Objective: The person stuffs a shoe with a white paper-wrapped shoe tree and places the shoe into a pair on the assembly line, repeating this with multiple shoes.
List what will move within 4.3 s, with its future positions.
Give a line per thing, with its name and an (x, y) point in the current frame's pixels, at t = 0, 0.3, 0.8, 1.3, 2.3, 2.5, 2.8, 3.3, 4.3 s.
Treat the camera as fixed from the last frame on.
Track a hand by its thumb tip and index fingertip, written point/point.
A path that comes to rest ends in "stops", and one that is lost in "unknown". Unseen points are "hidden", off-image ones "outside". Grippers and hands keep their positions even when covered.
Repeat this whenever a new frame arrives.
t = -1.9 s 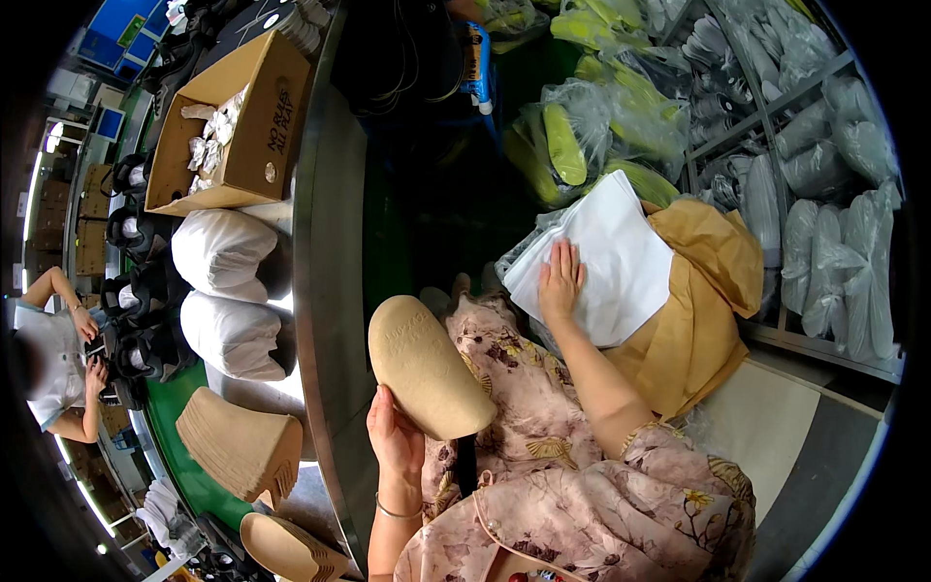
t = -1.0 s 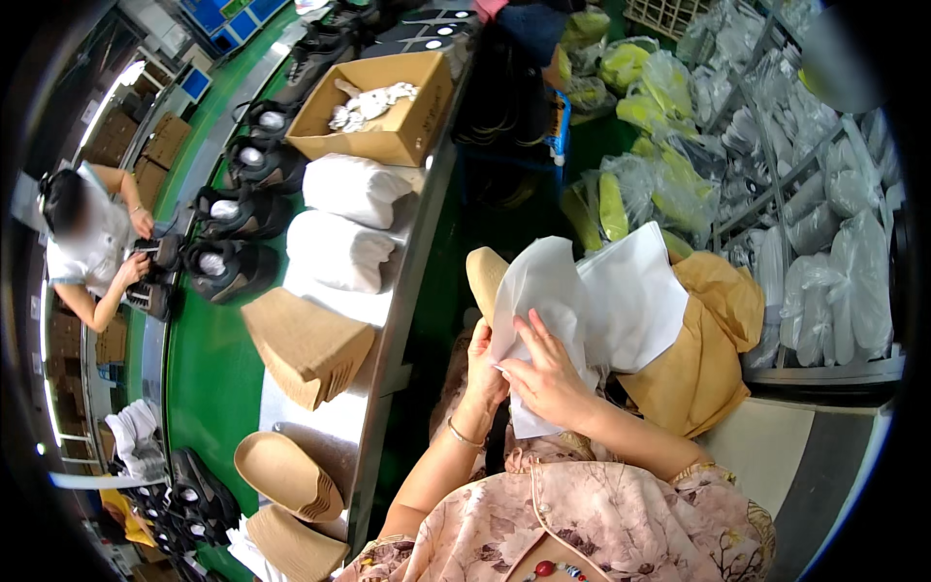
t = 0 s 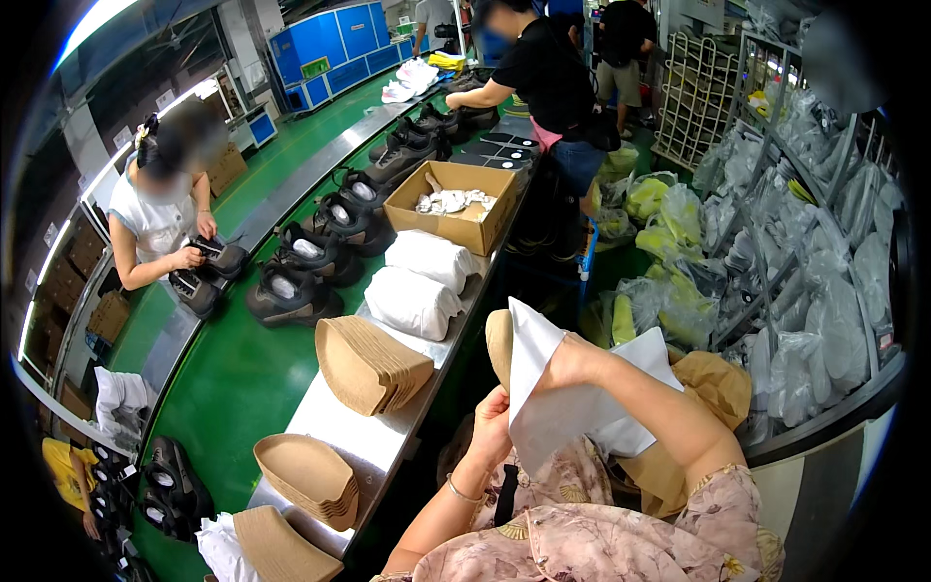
tan cardboard shoe tree: (502, 349) (526, 339) (539, 367) (552, 336) (526, 357) (527, 363) (530, 383) (546, 399) (533, 378)
white wrapping paper sheet: (550, 390) (558, 394) (560, 421) (561, 401) (535, 391) (538, 396) (535, 411) (545, 416) (543, 394)
left hand: (527, 401)/(529, 392) (530, 400)/(534, 386) (536, 420)/(538, 396) (529, 395)/(490, 380) (497, 384)/(527, 371) (509, 397)/(535, 382) (511, 412)/(542, 394) (520, 442)/(551, 418) (525, 376)/(536, 373)
right hand: (523, 398)/(517, 333) (523, 385)/(526, 311) (535, 398)/(535, 365) (541, 372)/(552, 325) (567, 352)/(547, 353) (566, 361)/(558, 355) (568, 350)/(558, 327) (548, 322)/(548, 333) (591, 284)/(593, 276)

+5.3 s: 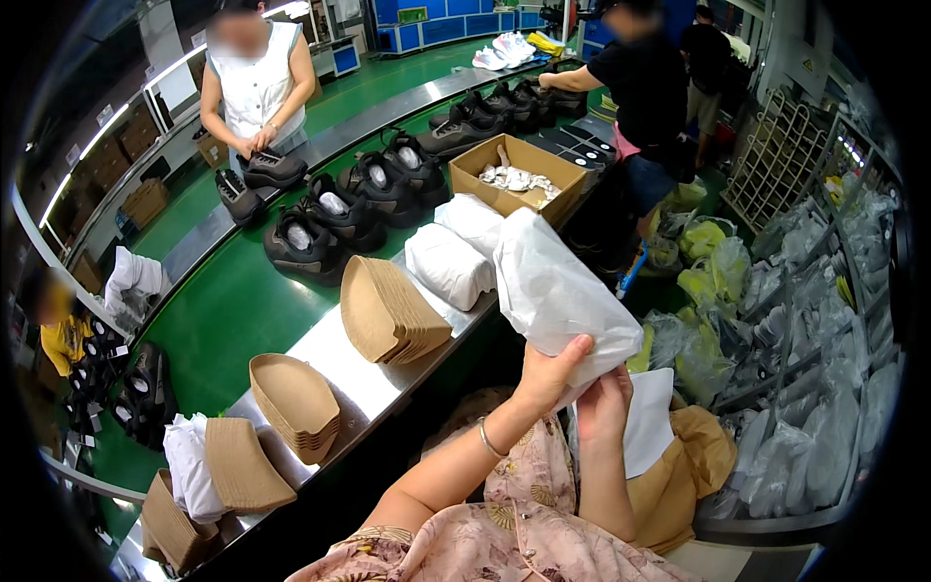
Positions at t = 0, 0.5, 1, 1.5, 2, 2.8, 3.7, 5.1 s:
tan cardboard shoe tree: (564, 303) (546, 195) (464, 87) (467, 85) (518, 102) (495, 83) (456, 128) hidden
white wrapping paper sheet: (564, 303) (546, 195) (464, 87) (467, 85) (518, 102) (495, 83) (456, 128) hidden
black and brown sneaker: (458, 138) (458, 138) (458, 138) (458, 138) (458, 138) (458, 138) (438, 139) (440, 144)
left hand: (586, 337)/(579, 316) (563, 239)/(555, 232) (484, 126)/(486, 139) (466, 120)/(463, 143) (473, 117)/(465, 130) (422, 138)/(430, 139) (450, 130)/(448, 134) (443, 134)/(442, 137)
right hand: (605, 359)/(604, 343) (617, 265)/(587, 245) (545, 144)/(546, 152) (493, 114)/(510, 112) (539, 122)/(550, 121) (515, 106)/(512, 91) (469, 154)/(464, 141) (449, 160)/(450, 160)

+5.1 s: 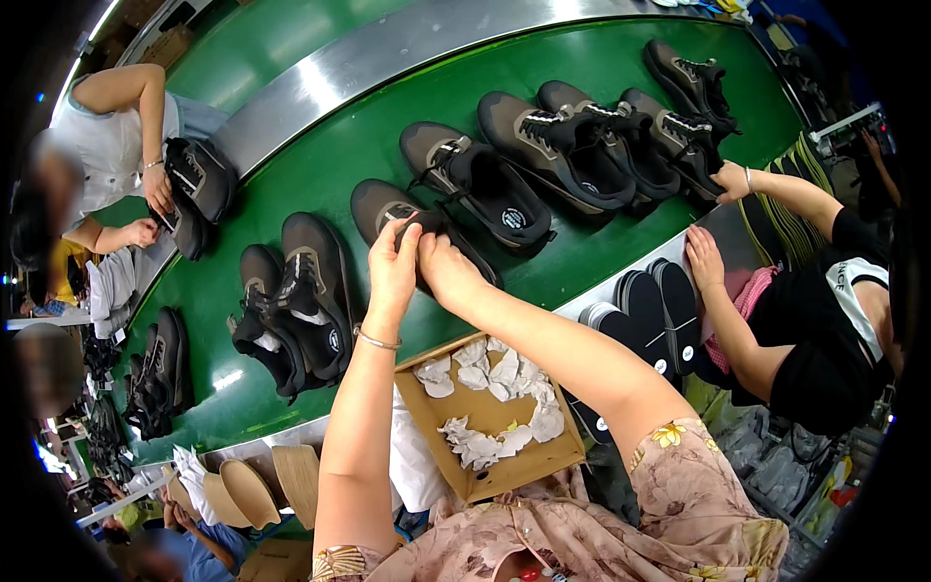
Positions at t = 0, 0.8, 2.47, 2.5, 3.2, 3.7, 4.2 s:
white paper-wrapped shoe tree: hidden hidden (355, 523) (358, 514) (514, 277) (422, 206) (422, 200)
black and brown sneaker: (415, 233) (384, 258) (370, 266) stops
black and brown sneaker: (476, 185) (476, 185) (476, 185) (476, 185) (476, 185) (403, 185) (409, 187)
left hand: (418, 227)/(420, 221) (393, 217)/(385, 206) (335, 454)/(386, 436) (342, 446)/(390, 426) (451, 225)/(407, 207) (419, 182)/(407, 185) (415, 183)/(410, 181)
right hand: (428, 254)/(433, 245) (406, 250)/(408, 238) (401, 540)/(431, 497) (409, 531)/(436, 485) (551, 312)/(597, 266) (447, 223)/(450, 191) (446, 220)/(448, 195)

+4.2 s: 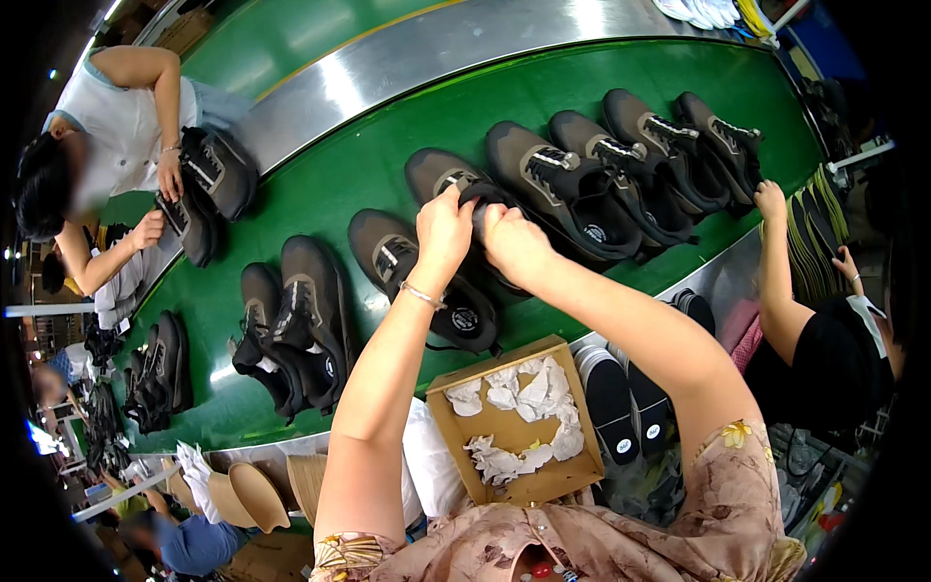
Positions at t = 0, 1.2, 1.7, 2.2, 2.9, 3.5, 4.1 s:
white paper-wrapped shoe tree: (483, 218) (450, 250) stops
white paper-wrapped shoe tree: (378, 461) (378, 461) (401, 450) (403, 466) (472, 494) (510, 416) (597, 343)
black and brown sneaker: (465, 201) (453, 239) stops
left hand: (475, 198)/(467, 194) (360, 464)/(342, 442) (383, 452)/(381, 442) (359, 455)/(377, 444) (396, 510)/(366, 470) (533, 431)/(538, 377) (616, 334)/(597, 302)
right hand: (499, 238)/(503, 212) (443, 530)/(442, 521) (400, 504)/(429, 478) (413, 518)/(438, 485) (483, 547)/(528, 523) (740, 439)/(742, 386) (634, 394)/(661, 336)

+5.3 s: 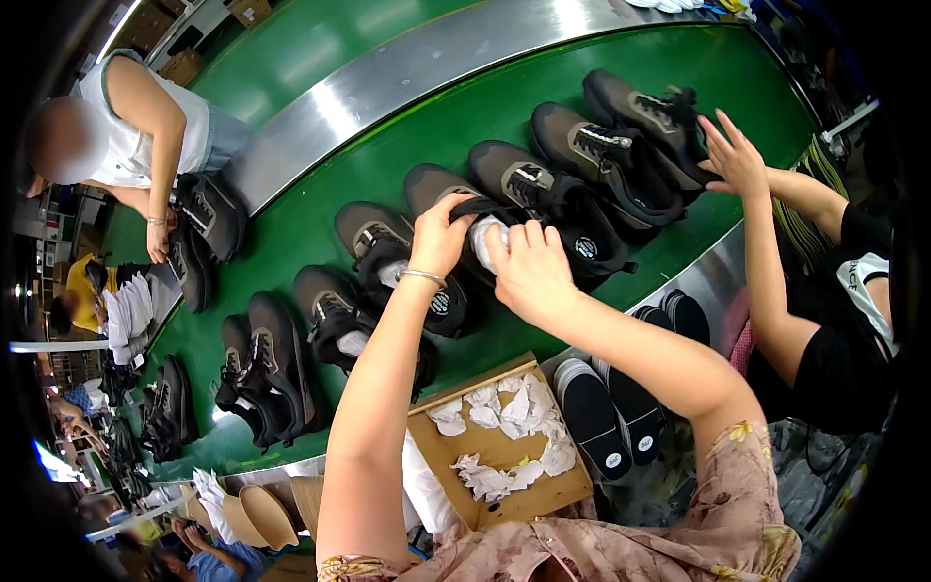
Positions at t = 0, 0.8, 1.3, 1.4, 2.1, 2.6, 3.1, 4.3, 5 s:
white paper-wrapped shoe tree: (489, 242) (465, 256) (451, 265) stops
white paper-wrapped shoe tree: (426, 490) (426, 490) (426, 490) (426, 490) (432, 465) (397, 508) (564, 417) (538, 240) (513, 243)
black and brown sneaker: (460, 220) (449, 216) (444, 261) stops
black and brown sneaker: (550, 210) (550, 210) (550, 210) (550, 210) (550, 210) (550, 210) (550, 210) (507, 213) (495, 220)
left hand: (471, 216)/(472, 199) (468, 222)/(466, 203) (415, 253)/(365, 193) (323, 359)/(295, 304) (420, 483)/(414, 468) (378, 519)/(402, 492) (552, 424)/(548, 402) (507, 212)/(509, 192) (507, 219)/(503, 204)
right hand: (512, 270)/(499, 226) (476, 241)/(480, 230) (632, 371)/(625, 343) (550, 496)/(542, 484) (438, 516)/(457, 503) (422, 566)/(454, 540) (569, 483)/(613, 450) (545, 269)/(565, 231) (538, 260)/(539, 229)

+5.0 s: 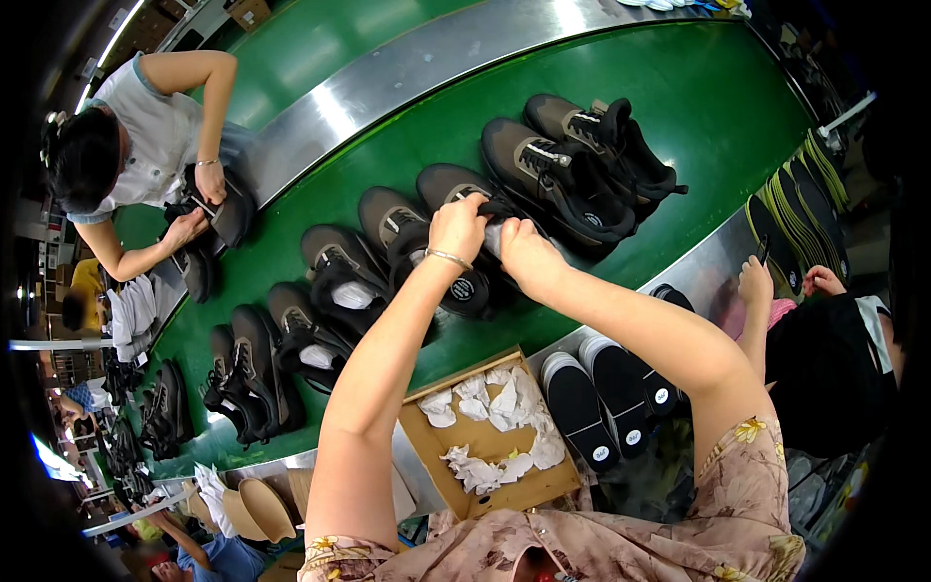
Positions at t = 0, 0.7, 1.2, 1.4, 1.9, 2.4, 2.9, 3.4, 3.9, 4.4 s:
white paper-wrapped shoe tree: (368, 480) (368, 480) (368, 480) (368, 480) (382, 458) (347, 494) (535, 403) (701, 340) (679, 317) (591, 250)
black and brown sneaker: (477, 215) (475, 215) (472, 250) stops
black and brown sneaker: (559, 180) (559, 180) (559, 180) (559, 180) (559, 180) (559, 180) (559, 180) (531, 204) (534, 211) (511, 194)
left hand: (487, 214)/(484, 200) (484, 218)/(481, 207) (468, 222)/(442, 170) (335, 366)/(300, 323) (393, 478)/(391, 470) (326, 504)/(358, 479) (524, 421)/(523, 380) (587, 211)/(574, 211) (515, 197)/(518, 176) (504, 178)/(503, 168)
right hand: (519, 253)/(519, 223) (492, 235)/(497, 233) (560, 294)/(566, 260) (501, 476)/(498, 459) (397, 507)/(412, 483) (379, 547)/(395, 509) (554, 469)/(586, 431) (713, 394)/(723, 365) (697, 370)/(707, 342) (615, 274)/(633, 238)

